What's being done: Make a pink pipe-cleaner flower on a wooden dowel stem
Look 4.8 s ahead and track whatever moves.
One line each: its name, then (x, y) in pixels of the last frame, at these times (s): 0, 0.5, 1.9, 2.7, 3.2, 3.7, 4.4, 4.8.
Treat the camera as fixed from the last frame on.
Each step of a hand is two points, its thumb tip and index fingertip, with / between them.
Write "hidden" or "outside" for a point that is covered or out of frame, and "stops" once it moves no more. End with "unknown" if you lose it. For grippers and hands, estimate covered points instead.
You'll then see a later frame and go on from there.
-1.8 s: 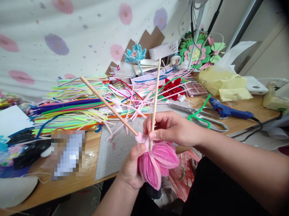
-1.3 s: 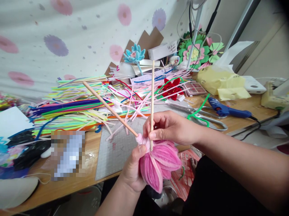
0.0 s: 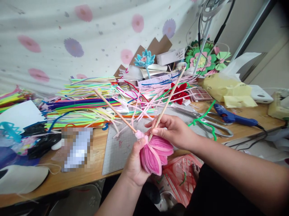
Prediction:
pink pipe-cleaner flower on a wooden dowel: (152, 151) (155, 154) (171, 163) (155, 143) (147, 139) (151, 143) (165, 150) (128, 146)
thin wooden stick: (167, 104) (167, 104) (168, 120) stops
left hand: (147, 136)/(151, 133) (150, 139)/(154, 128) (162, 151)/(168, 152) (159, 144)/(146, 130) (146, 141)/(135, 128) (157, 151)/(135, 128) (174, 154)/(160, 129) (116, 144)/(124, 134)

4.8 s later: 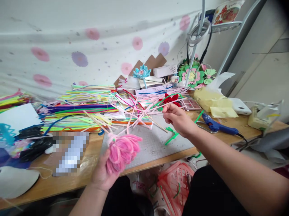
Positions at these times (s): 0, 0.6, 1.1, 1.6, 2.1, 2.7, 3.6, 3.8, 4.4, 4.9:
pink pipe-cleaner flower on a wooden dowel: (122, 150) (112, 144) (112, 141) (110, 142) (114, 145) (129, 154) (139, 147) (139, 145) (142, 150) (144, 152)
light pink pipe cleaner: hidden hidden hidden hidden hidden (148, 108) (191, 99) (190, 121) (191, 132) (192, 133)
left hand: (111, 147)/(120, 139) (98, 135)/(112, 131) (96, 134)/(115, 129) (90, 138)/(113, 128) (107, 144)/(116, 135) (131, 164)/(130, 142) (147, 154)/(139, 135) (148, 151)/(139, 133) (145, 148)/(145, 135) (138, 140)/(145, 133)
right hand: (162, 115)/(164, 113) (154, 126)/(157, 123) (150, 131)/(150, 128) (148, 130)/(150, 127) (152, 135)/(148, 137) (147, 118)/(150, 121) (153, 136)/(157, 134) (150, 140)/(156, 138) (147, 140)/(153, 141) (147, 141)/(153, 143)

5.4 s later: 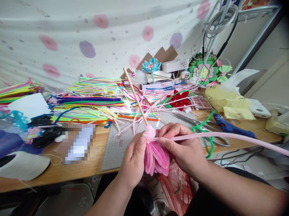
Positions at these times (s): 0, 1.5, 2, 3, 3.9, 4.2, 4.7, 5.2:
pink pipe-cleaner flower on a wooden dowel: (155, 151) (157, 155) (163, 170) (154, 145) (151, 143) (146, 140) (147, 142) (149, 143)
light pink pipe cleaner: (219, 135) (201, 118) (175, 122) (161, 122) (158, 132) (158, 137) (153, 138) (161, 134)
left hand: (144, 137)/(151, 131) (143, 140)/(147, 132) (152, 146)/(156, 141) (140, 135)/(147, 128) (163, 156)/(146, 128) (155, 150)/(142, 126) (155, 149)/(145, 128) (160, 157)/(145, 129)
right hand: (160, 141)/(168, 144) (162, 136)/(165, 138) (161, 140)/(163, 141) (158, 160)/(148, 131) (161, 133)/(157, 130) (165, 136)/(162, 136) (160, 147)/(160, 149) (170, 139)/(167, 141)

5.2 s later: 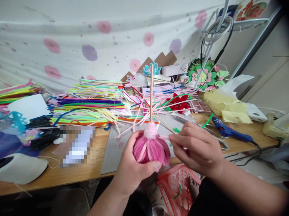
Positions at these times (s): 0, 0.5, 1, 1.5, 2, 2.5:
pink pipe-cleaner flower on a wooden dowel: (150, 146) (154, 149) (152, 149) (152, 149) (159, 151) (160, 156)
light pink pipe cleaner: (162, 137) (160, 139) (157, 138) (156, 137) hidden hidden
left hand: (160, 160)/(146, 131) (164, 168)/(150, 133) (162, 166)/(150, 134) (161, 164)/(148, 132) (153, 159)/(154, 139) (149, 159)/(152, 141)
right hand: (171, 141)/(169, 144) (168, 145)/(165, 143) (165, 146)/(161, 140) (165, 148)/(159, 142) (169, 141)/(159, 140) (171, 142)/(164, 144)

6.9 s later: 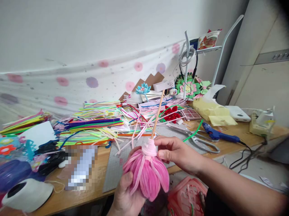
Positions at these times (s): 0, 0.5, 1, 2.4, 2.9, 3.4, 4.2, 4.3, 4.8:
pink pipe-cleaner flower on a wooden dowel: (147, 166) (150, 176) (159, 178) (158, 176) (163, 184) (162, 184) (163, 186) (163, 186) (165, 174)
light pink pipe cleaner: hidden hidden (161, 158) (155, 165) (162, 172) (162, 171) (158, 169) (159, 167) (158, 160)
left hand: (130, 172)/(138, 152) (135, 168)/(155, 162) (148, 162)/(167, 167) (154, 161)/(154, 156) (157, 170)/(160, 164) (154, 171)/(160, 162) (154, 170)/(155, 162) (153, 168)/(155, 160) (157, 161)/(157, 156)
right hand: (156, 156)/(148, 152) (159, 167)/(157, 158) (166, 160)/(168, 159) (162, 163)/(157, 165) (170, 169)/(169, 175) (167, 169)/(169, 173) (163, 168)/(160, 165) (162, 167)/(161, 166) (163, 158)/(163, 158)

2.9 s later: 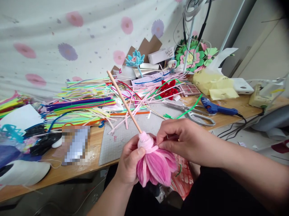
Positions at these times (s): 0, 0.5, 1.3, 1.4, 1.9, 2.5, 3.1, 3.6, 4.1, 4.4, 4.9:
pink pipe-cleaner flower on a wooden dowel: (154, 160) (153, 160) (154, 161) (154, 161) (157, 149) (156, 149) (162, 165) (161, 153) (153, 141) (147, 148) (149, 134)
light pink pipe cleaner: (153, 149) (153, 148) (150, 145) (150, 144) (150, 136) (149, 135) (156, 149) (153, 137) hidden hidden hidden
left hand: (147, 147)/(151, 141) (144, 148)/(151, 139) (144, 147)/(146, 139) (144, 145)/(146, 137) (148, 138)/(149, 133) (143, 136)/(146, 132) (146, 149)/(150, 139) (147, 135)/(148, 134) (153, 152)/(144, 131) (146, 161)/(137, 128) (154, 175)/(122, 122)
right hand: (162, 145)/(161, 151) (159, 146)/(161, 149) (154, 144)/(152, 141) (154, 144)/(153, 142) (156, 134)/(155, 135) (156, 134)/(152, 132) (163, 153)/(161, 141) (156, 140)/(160, 136) (155, 128)/(153, 128) (146, 136)/(149, 131) (154, 112)/(139, 117)

